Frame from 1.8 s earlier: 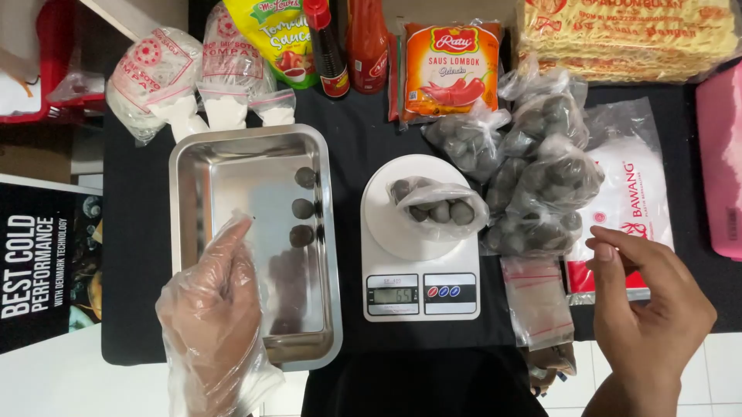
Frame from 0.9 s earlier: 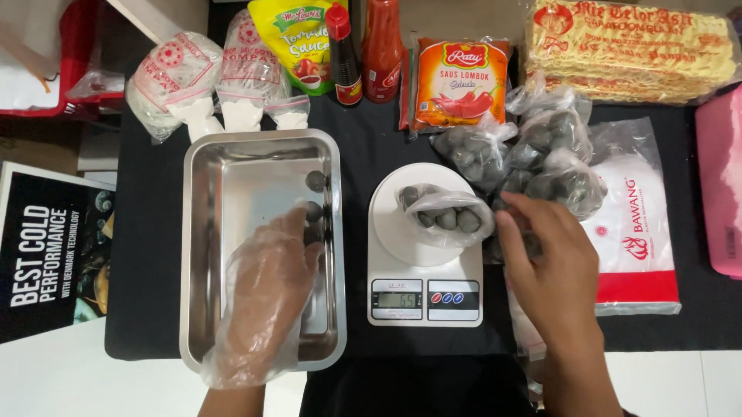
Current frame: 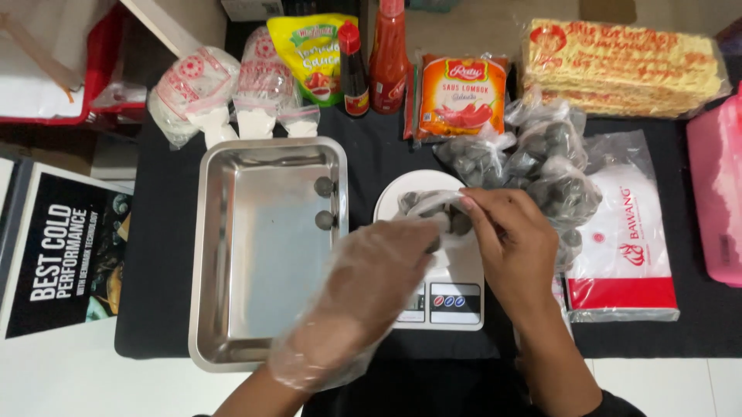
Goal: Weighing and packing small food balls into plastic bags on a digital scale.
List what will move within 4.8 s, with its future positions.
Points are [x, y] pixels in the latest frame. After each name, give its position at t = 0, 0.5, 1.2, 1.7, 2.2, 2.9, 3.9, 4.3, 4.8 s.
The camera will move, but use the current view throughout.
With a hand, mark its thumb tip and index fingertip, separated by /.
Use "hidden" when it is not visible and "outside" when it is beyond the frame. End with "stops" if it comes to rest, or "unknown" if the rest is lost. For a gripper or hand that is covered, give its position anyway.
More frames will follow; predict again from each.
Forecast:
clear plastic bag of dark food balls: [436, 212] [456, 214] [452, 215] [453, 213] [438, 214] stops
left hand: [436, 254]/[444, 232] [449, 210]/[451, 137] [436, 200]/[456, 187] [438, 210]/[454, 187] [354, 224]/[341, 189] [280, 234]/[280, 218] [303, 243]/[306, 229] [303, 242]/[307, 229] [304, 242]/[311, 233]
right hand: [468, 202]/[464, 193] [474, 199]/[468, 192] [475, 212]/[479, 189] [475, 212]/[483, 190] [524, 240]/[515, 232] [598, 276]/[592, 268] [524, 385]/[527, 318] [530, 362]/[533, 327] [524, 361]/[535, 332]

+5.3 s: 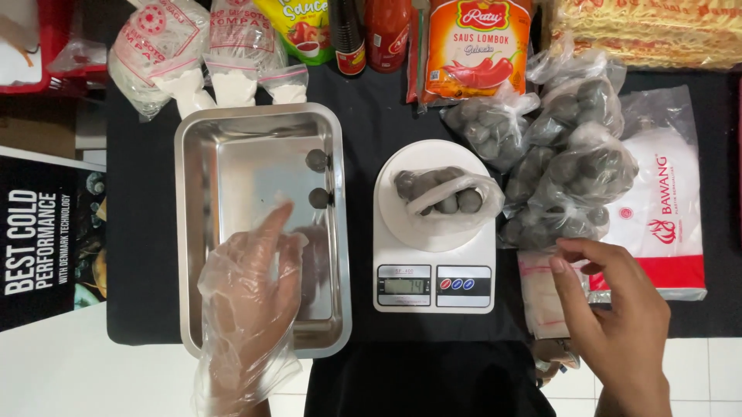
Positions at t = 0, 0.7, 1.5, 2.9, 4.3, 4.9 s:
clear plastic bag of dark food balls: [448, 197] [448, 197] [486, 199] [475, 205] [450, 190] [450, 190]
left hand: [288, 239]/[286, 207] [307, 202]/[328, 188] [466, 188]/[497, 184] [485, 179]/[485, 163] [374, 214]/[373, 162] [254, 237]/[253, 214]
right hand: [558, 263]/[566, 248] [490, 247]/[497, 220] [502, 198]/[497, 181] [493, 199]/[489, 191] [543, 237]/[546, 221] [625, 256]/[624, 254]

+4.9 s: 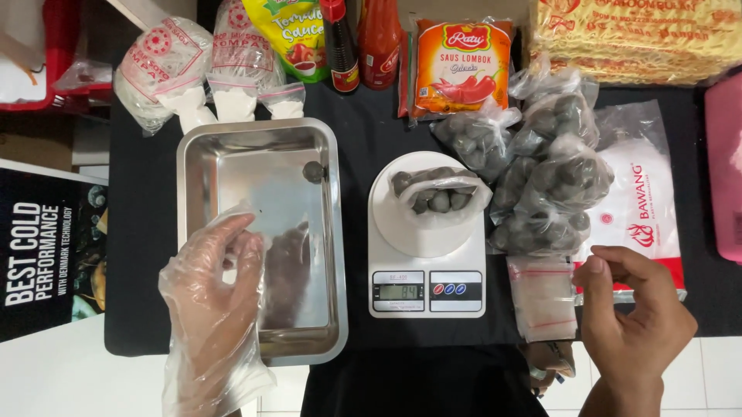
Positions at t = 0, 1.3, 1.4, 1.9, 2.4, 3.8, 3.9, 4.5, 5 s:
clear plastic bag of dark food balls: [438, 196] [438, 198] [437, 198] [458, 199] [445, 200] [445, 197] [445, 197] [446, 196] [452, 205]
left hand: [253, 240]/[252, 219] [316, 190]/[300, 185] [329, 189]/[318, 173] [437, 220]/[444, 200] [451, 213]/[430, 165] [449, 206]/[430, 164] [447, 207]/[431, 166] [447, 204]/[432, 165] [425, 207]/[435, 204]
right hand: [602, 255]/[602, 253] [471, 209]/[476, 178] [475, 209]/[479, 176] [485, 213]/[482, 183] [481, 213]/[479, 185] [479, 213]/[481, 186] [478, 213]/[482, 185] [480, 211]/[481, 184] [485, 203]/[487, 203]

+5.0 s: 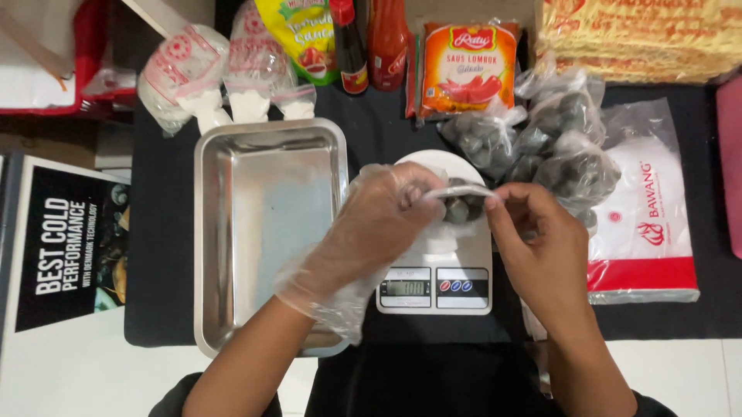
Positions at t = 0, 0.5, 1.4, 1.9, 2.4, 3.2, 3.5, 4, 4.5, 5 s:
clear plastic bag of dark food balls: [459, 203] [450, 216] [452, 233] [448, 253] [447, 211] [461, 202] [455, 209] [454, 219] [457, 207] [458, 209]
left hand: [433, 204]/[443, 201] [423, 209]/[417, 231] [417, 227]/[417, 238] [420, 276]/[407, 269] [410, 223]/[421, 203] [442, 235]/[437, 239] [421, 205]/[442, 208] [440, 226]/[464, 201] [424, 195]/[435, 190] [440, 243]/[429, 259]
right hand: [492, 202]/[494, 201] [489, 201]/[501, 206] [493, 234]/[499, 230] [500, 281]/[490, 276] [502, 234]/[516, 232] [486, 194]/[520, 200] [482, 211]/[490, 189] [486, 209]/[476, 209] [504, 239]/[487, 220] [503, 222]/[497, 230]

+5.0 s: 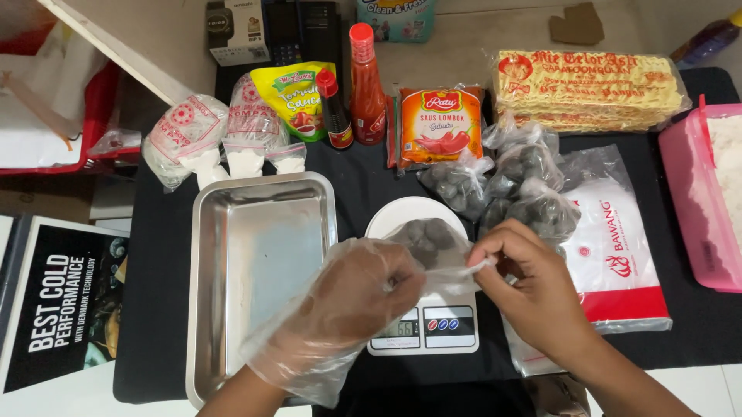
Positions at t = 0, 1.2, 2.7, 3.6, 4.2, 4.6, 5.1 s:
clear plastic bag of dark food balls: [434, 249] [446, 233] [432, 268] [450, 276] [429, 268] [414, 251] [413, 256]
left hand: [419, 281]/[410, 297] [415, 228]/[389, 255] [429, 359]/[419, 354] [455, 257]/[455, 250] [411, 225]/[425, 239] [421, 298]/[426, 279] [425, 324]/[408, 324]
right hand: [475, 260]/[469, 267] [495, 236]/[505, 239] [479, 275]/[523, 297] [469, 289]/[486, 297] [483, 310]/[477, 260] [483, 311]/[492, 315] [472, 309]/[481, 313]

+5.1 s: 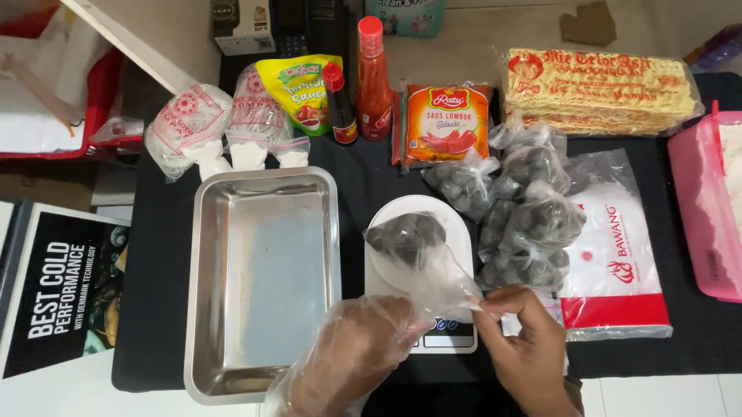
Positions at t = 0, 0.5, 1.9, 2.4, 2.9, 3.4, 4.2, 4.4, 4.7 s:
clear plastic bag of dark food balls: [419, 254] [420, 253] [420, 266] [422, 271] [430, 274] [422, 277] [427, 278] stops
left hand: [429, 322]/[411, 321] [425, 326]/[421, 292] [419, 343]/[403, 348] [419, 358]/[404, 361] [406, 292]/[417, 294] [397, 291]/[414, 288] [422, 391]/[420, 360] [419, 341]/[410, 355] [431, 373]/[426, 359]
right hand: [476, 309]/[485, 313] [472, 312]/[483, 313] [466, 311]/[487, 317] [467, 338]/[490, 326] [508, 338]/[543, 351] [486, 351]/[480, 339] [489, 337]/[491, 338] [483, 327]/[494, 325] [485, 329]/[508, 331]

